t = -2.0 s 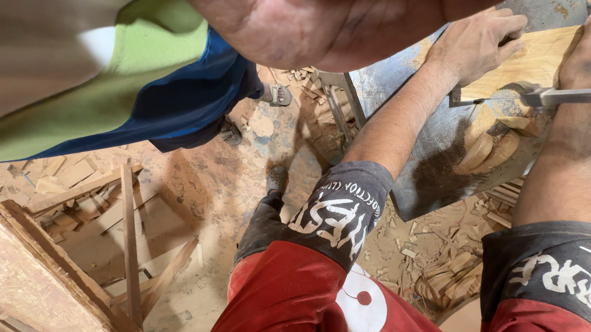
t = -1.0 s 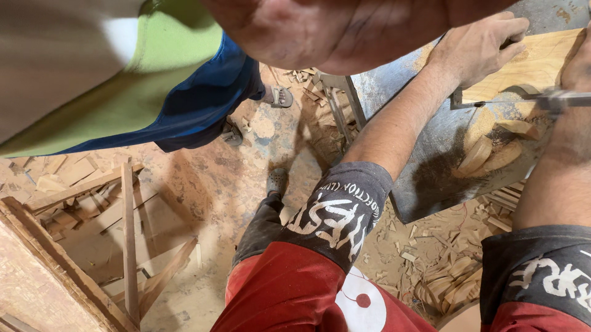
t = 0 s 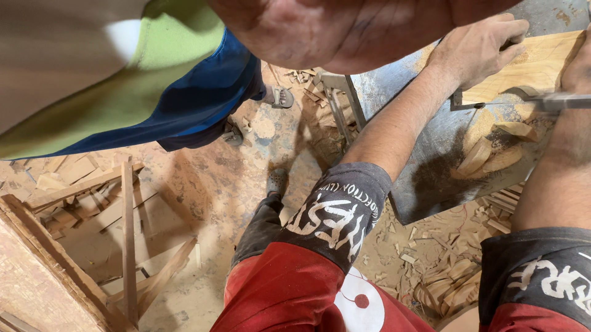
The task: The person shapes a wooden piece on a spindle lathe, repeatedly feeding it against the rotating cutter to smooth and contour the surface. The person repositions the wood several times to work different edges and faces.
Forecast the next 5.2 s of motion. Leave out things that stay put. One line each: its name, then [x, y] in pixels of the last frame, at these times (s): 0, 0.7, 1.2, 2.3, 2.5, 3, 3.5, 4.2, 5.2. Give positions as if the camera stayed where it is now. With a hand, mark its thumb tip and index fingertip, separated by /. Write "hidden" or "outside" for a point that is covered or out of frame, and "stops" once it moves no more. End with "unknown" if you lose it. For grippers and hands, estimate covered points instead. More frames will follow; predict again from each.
long wooden plank with curved cutouts: [536, 65] [538, 66] [538, 65] [539, 64] [540, 64] [540, 64] [541, 63] [541, 64] [538, 79]
left hand: [539, 38]/[526, 35] [544, 39]/[527, 35] [542, 38]/[523, 38] [535, 42]/[523, 34] [541, 40]/[527, 32] [544, 39]/[528, 33] [542, 41]/[524, 36] [540, 41]/[523, 36] [520, 46]/[510, 35]
right hand: outside outside outside outside outside [584, 2]/outside [580, 8]/outside [575, 12]/outside [568, 13]/outside

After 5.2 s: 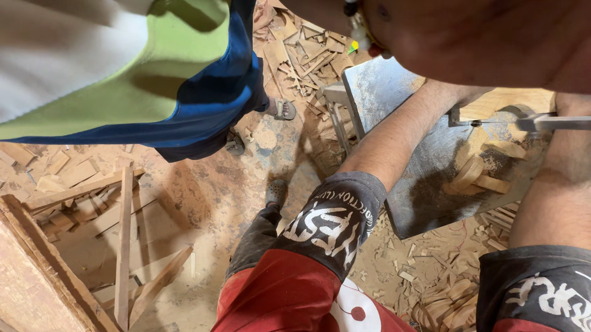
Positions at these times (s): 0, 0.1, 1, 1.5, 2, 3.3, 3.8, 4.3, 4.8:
long wooden plank with curved cutouts: [531, 99] [531, 97] [533, 93] [535, 95] [546, 81] [542, 80] [556, 81] [552, 82] [562, 79]
left hand: [512, 67]/[503, 57] [505, 71]/[496, 62] [525, 58]/[530, 42] [519, 66]/[520, 52] [522, 68]/[508, 63] [522, 65]/[508, 63] [527, 70]/[511, 68] [526, 69]/[509, 67] [533, 69]/[522, 62]
right hand: [558, 38]/[553, 22] [557, 39]/[553, 23] [561, 43]/[565, 26] [570, 44]/[585, 25] outside outside outside outside outside

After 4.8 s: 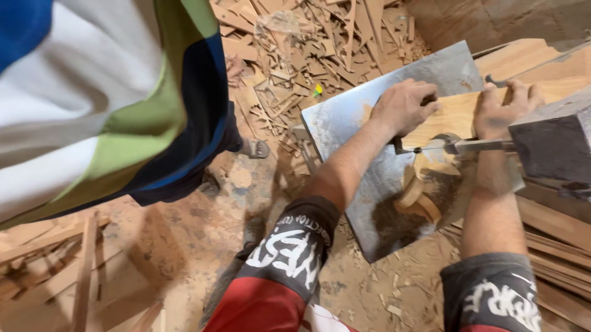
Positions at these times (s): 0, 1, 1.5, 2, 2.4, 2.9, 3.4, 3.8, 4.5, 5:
long wooden plank with curved cutouts: [462, 113] [461, 115] [453, 126] [476, 133] [488, 141] [480, 150] [475, 158] [475, 150] [527, 94] [500, 78]
left hand: [439, 106]/[431, 101] [442, 106]/[433, 101] [451, 114]/[446, 99] [478, 127]/[467, 115] [500, 131]/[492, 117] [506, 117]/[517, 105] [501, 118]/[504, 108] [502, 114]/[503, 104] [478, 87]/[481, 82] [416, 69]/[431, 40]

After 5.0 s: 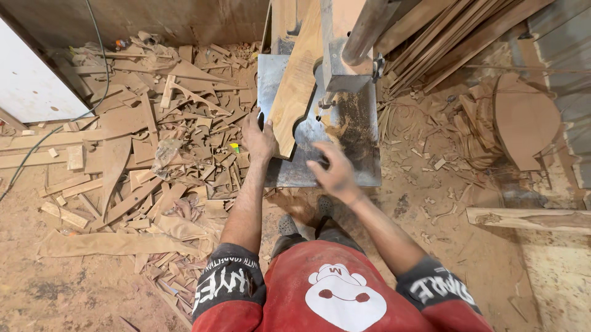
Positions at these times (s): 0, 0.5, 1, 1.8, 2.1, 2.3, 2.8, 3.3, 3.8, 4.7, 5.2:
long wooden plank with curved cutouts: [297, 83] [266, 103] [237, 150] [297, 251] [356, 262] [382, 243] [378, 203] [349, 157] [360, 159] [377, 150] [376, 144]
left hand: [270, 122]/[258, 107] [242, 176]/[241, 165] [231, 204]/[233, 208] [244, 296]/[225, 280] [293, 248]/[276, 227] [314, 234]/[298, 220] [319, 177]/[302, 161] [296, 109]/[292, 110] [303, 99]/[301, 101] [308, 99]/[306, 102] [309, 101]/[306, 96]
right hand: [313, 162]/[318, 144] [268, 206]/[265, 191] [257, 255]/[250, 233] [311, 267]/[282, 250] [368, 276]/[357, 236] [410, 277]/[396, 240] [382, 228]/[390, 194] [356, 181]/[365, 152] [359, 178]/[367, 143] [377, 166]/[381, 134] [379, 161]/[381, 128]

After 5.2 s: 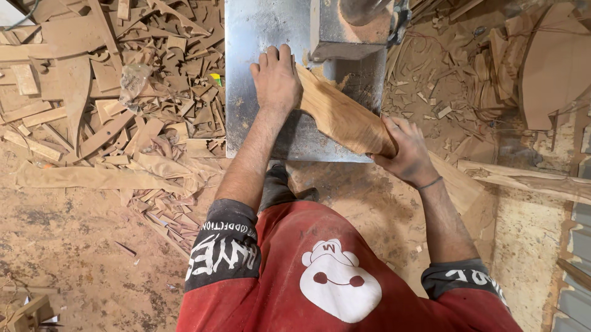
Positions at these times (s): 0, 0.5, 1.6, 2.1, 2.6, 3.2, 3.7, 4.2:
long wooden plank with curved cutouts: [374, 136] [381, 128] [370, 123] [374, 124] [379, 133] [370, 140] [366, 146] [362, 145]
left hand: [290, 62]/[286, 53] [292, 50]/[274, 25] [292, 37]/[278, 12] [290, 39]/[275, 15] [291, 46]/[277, 22] [290, 46]/[276, 19] [295, 42]/[283, 15] [295, 37]/[284, 9]
right hand: [374, 158]/[384, 115] [378, 151]/[390, 106] [368, 145]/[383, 105] [369, 143]/[383, 102] [373, 153]/[388, 112] [366, 158]/[385, 121] [357, 163]/[378, 133] [354, 161]/[374, 129]

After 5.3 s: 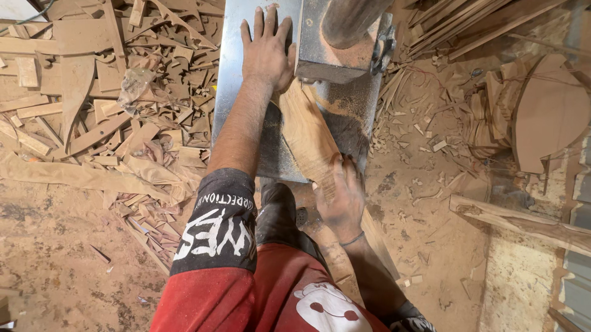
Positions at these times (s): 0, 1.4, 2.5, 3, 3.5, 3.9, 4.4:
long wooden plank with curved cutouts: [325, 171] [311, 162] [295, 156] [287, 159] [285, 169] [282, 190] [286, 195]
left hand: [291, 44]/[286, 17] [296, 36]/[294, 5] [280, 57]/[299, 11] [282, 61]/[295, 30] [292, 47]/[294, 9] [280, 65]/[266, 38] [285, 117]/[273, 89]
right hand: [315, 185]/[339, 154] [300, 172]/[325, 145] [282, 178]/[309, 151] [272, 172]/[303, 152] [268, 179]/[297, 159] [262, 194]/[294, 170] [328, 160]/[327, 145]

